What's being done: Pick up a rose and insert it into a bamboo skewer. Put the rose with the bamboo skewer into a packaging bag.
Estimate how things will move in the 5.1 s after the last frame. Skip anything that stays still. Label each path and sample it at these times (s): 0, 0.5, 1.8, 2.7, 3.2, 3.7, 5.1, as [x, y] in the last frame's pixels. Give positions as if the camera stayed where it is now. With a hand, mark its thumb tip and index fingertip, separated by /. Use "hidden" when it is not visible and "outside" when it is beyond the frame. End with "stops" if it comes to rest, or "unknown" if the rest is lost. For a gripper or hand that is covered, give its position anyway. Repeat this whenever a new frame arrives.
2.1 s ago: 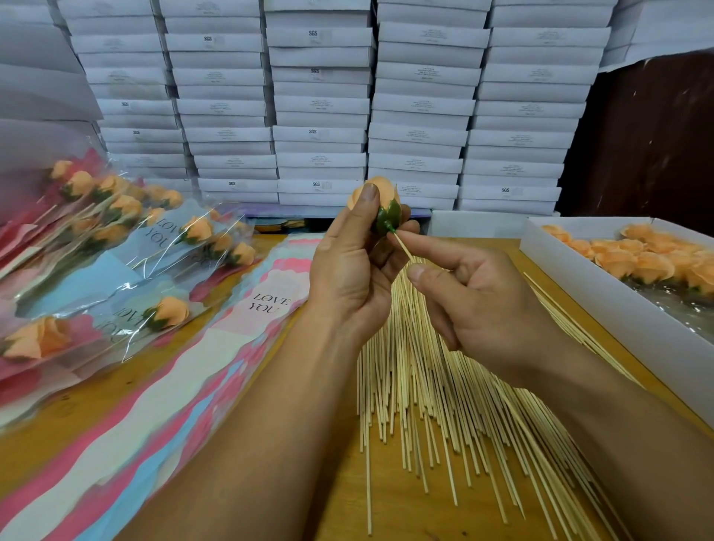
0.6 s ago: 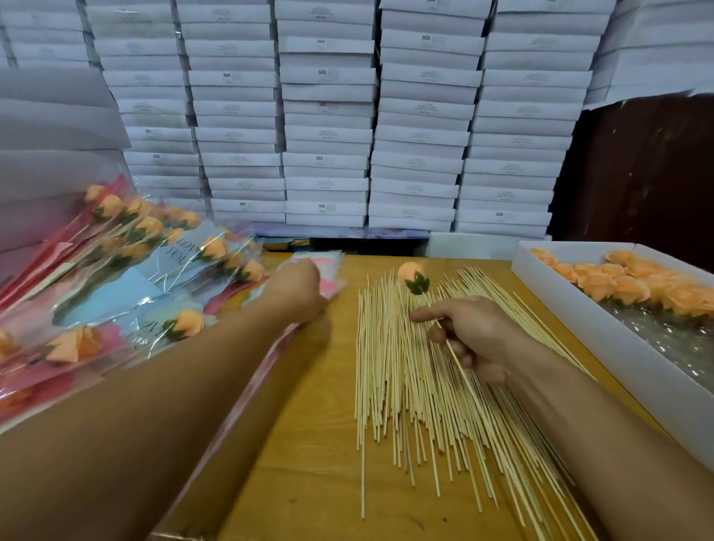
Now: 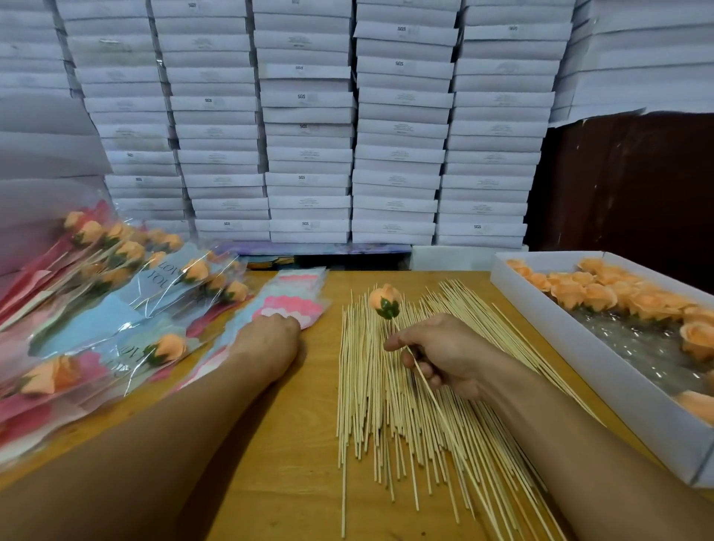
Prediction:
peach rose head: [386, 301] [384, 301] [374, 296] [375, 289] [369, 294] [371, 294] [426, 211]
bamboo skewer: [433, 396] [430, 396] [435, 402] [439, 393] [434, 394] [431, 396] [401, 306]
white LOVE YOU packaging bag: [218, 359] [190, 415] [362, 449] [345, 448] [347, 444] [345, 468] [331, 487]
left hand: [290, 327]/[287, 327] [273, 320]/[265, 323] [438, 342]/[372, 368] [358, 338]/[355, 328] [364, 331]/[357, 324] [354, 338]/[349, 330] [369, 350]/[363, 344]
right hand: [400, 338]/[386, 349] [399, 340]/[384, 351] [398, 342]/[396, 355] [400, 336]/[393, 356] [396, 340]/[393, 361] [395, 341]/[391, 363] [419, 250]/[407, 250]

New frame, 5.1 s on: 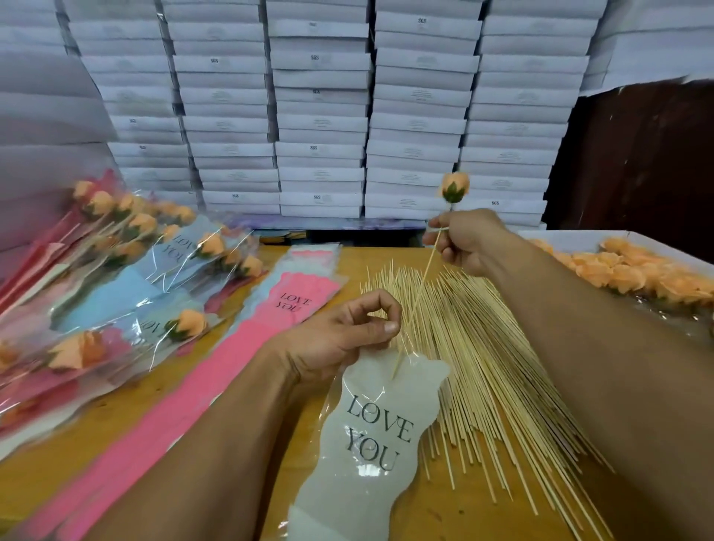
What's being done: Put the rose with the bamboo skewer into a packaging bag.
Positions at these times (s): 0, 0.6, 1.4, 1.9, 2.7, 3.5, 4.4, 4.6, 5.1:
peach rose head: [454, 186] [409, 238] [408, 301] [411, 315] [417, 371] [456, 268] [430, 202] [376, 145] [82, 123]
bamboo skewer: [423, 284] [374, 376] [406, 416] [409, 420] [395, 454] [426, 311] hidden hidden hidden
white LOVE YOU packaging bag: [363, 463] [370, 429] [410, 449] [410, 456] [388, 463] [395, 397] [361, 324] [246, 232] outside
left hand: [400, 331]/[394, 325] [392, 309]/[384, 305] [400, 312]/[392, 308] [394, 302]/[389, 307] [400, 285]/[398, 299] [408, 341]/[421, 336] [387, 318]/[386, 308] [291, 285]/[297, 289] outside
right hand: [444, 227]/[432, 227] [391, 287]/[380, 299] [400, 285]/[397, 288] [398, 285]/[392, 297] [392, 320]/[414, 340] [482, 235]/[501, 240] [394, 285]/[392, 305] [403, 275]/[390, 298] [390, 299]/[383, 316]

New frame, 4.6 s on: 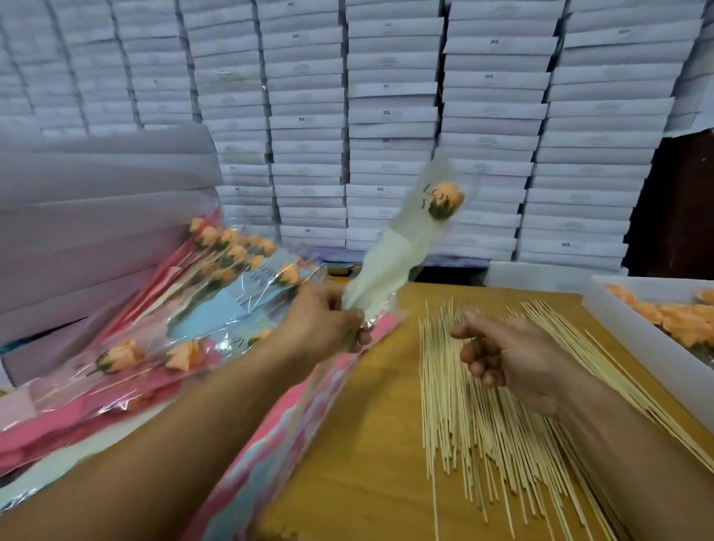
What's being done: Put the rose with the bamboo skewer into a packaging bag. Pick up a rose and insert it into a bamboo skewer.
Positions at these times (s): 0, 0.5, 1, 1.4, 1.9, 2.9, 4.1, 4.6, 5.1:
peach rose head: [444, 200] [212, 179] [204, 224] [199, 224] [207, 243] [227, 296] stops
white LOVE YOU packaging bag: [374, 284] [140, 250] [145, 282] [149, 286] [153, 315] [305, 291] stops
peach rose head: hidden hidden hidden hidden hidden outside outside outside [538, 328]
left hand: [359, 315]/[364, 319] [132, 277]/[137, 225] [128, 314]/[145, 285] [136, 321]/[139, 302] [243, 270]/[243, 252] [492, 351]/[490, 338] [496, 354]/[490, 344] [531, 346]/[520, 316] [524, 352]/[521, 339]
right hand: [464, 314]/[450, 335] [450, 336]/[442, 352] [449, 343]/[439, 357] [451, 340]/[442, 353] [458, 339]/[451, 351] [496, 345]/[491, 360] outside [679, 285]/[700, 296] [505, 332]/[532, 341]

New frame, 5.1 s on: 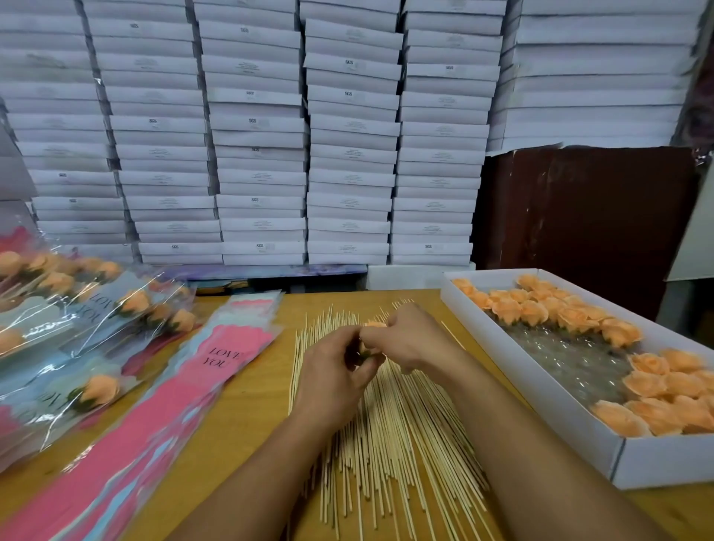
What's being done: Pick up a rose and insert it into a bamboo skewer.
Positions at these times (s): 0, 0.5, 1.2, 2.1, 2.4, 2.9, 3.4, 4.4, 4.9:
peach rose head: [373, 332] [341, 332] [328, 329] [306, 312] [306, 312] [307, 313] [310, 313] [353, 317] [349, 320]
pink LOVE YOU packaging bag: [128, 435] [128, 435] [128, 435] [128, 435] [128, 435] [128, 435] [128, 435] [193, 368] [200, 405]
left hand: [380, 353]/[377, 342] [348, 338]/[344, 339] [345, 329]/[336, 324] [314, 307]/[317, 305] [315, 308]/[316, 306] [318, 307]/[317, 303] [320, 307]/[320, 302] [262, 360]/[244, 352] [233, 354]/[229, 356]
right hand: [363, 336]/[385, 342] [376, 367]/[398, 366] [391, 358]/[376, 349] [333, 341]/[313, 326] [335, 340]/[316, 324] [334, 342]/[315, 326] [338, 344]/[323, 322] [371, 339]/[350, 351] [371, 343]/[348, 355]

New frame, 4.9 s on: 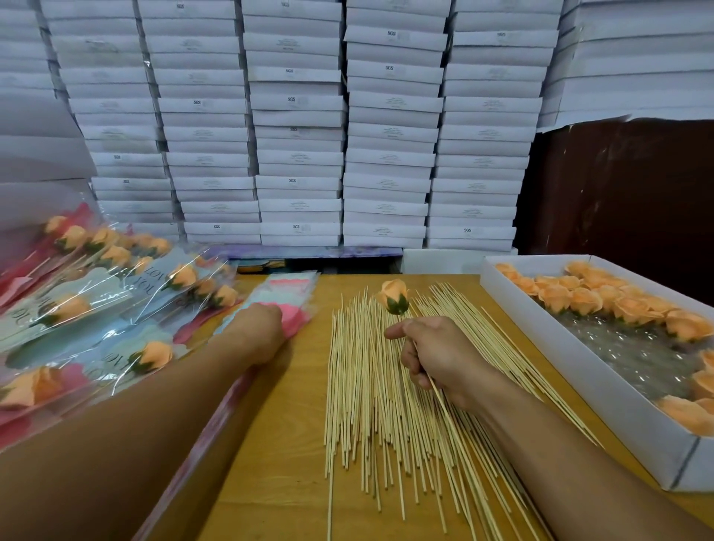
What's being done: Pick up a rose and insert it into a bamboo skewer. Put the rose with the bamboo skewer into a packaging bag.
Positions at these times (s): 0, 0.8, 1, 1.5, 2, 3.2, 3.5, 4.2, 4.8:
peach rose head: [394, 297] [412, 282] [411, 280] [400, 283] [403, 285] [396, 306] [431, 267] [432, 229] [371, 267]
bamboo skewer: [440, 402] [455, 397] [455, 394] [467, 388] [475, 393] [466, 405] [446, 374] [396, 335] [374, 399]
pink LOVE YOU packaging bag: [245, 374] [355, 349] [363, 380] [355, 452] [364, 442] [363, 455] [300, 473] [302, 489] [342, 461]
left hand: [273, 329]/[270, 331] [366, 351]/[374, 343] [412, 399]/[405, 384] [369, 338]/[323, 282] [375, 320]/[369, 292] [353, 326]/[352, 330] [359, 353]/[352, 354] [365, 379]/[369, 385] [356, 332]/[359, 332]
right hand: [410, 324]/[387, 334] [379, 303]/[400, 325] [386, 339]/[416, 328] [389, 337]/[415, 329] [391, 335]/[417, 332] [377, 336]/[382, 351] [424, 295]/[418, 295] [415, 268]/[402, 264] [356, 302]/[338, 304]

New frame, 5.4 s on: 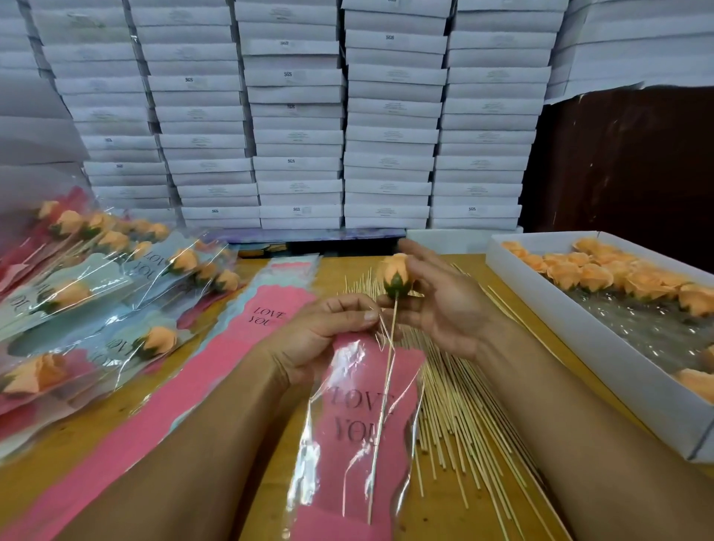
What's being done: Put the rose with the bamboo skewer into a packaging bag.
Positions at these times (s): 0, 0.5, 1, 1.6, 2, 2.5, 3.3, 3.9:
peach rose head: [396, 274] [388, 296] [389, 311] [388, 332] [385, 340] [386, 361] [366, 270] [340, 243]
bamboo skewer: [382, 407] [375, 416] [395, 421] [413, 424] [421, 433] [378, 455] [360, 316] [351, 278]
pink LOVE YOU packaging bag: [357, 452] [359, 453] [384, 450] [414, 458] [426, 461] [379, 455] [336, 395] [369, 386]
left hand: [378, 322]/[380, 323] [386, 327]/[376, 327] [383, 305]/[377, 327] [348, 265]/[354, 329] [352, 273]/[370, 331] [363, 276]/[378, 309] [368, 320]/[371, 326] [348, 270]/[355, 291]
right hand: [402, 261]/[393, 246] [381, 289]/[390, 283] [381, 285]/[380, 304] [373, 314]/[381, 319] [372, 319]/[376, 325] [367, 317]/[382, 336] [420, 261]/[414, 290] [357, 341]/[366, 355]

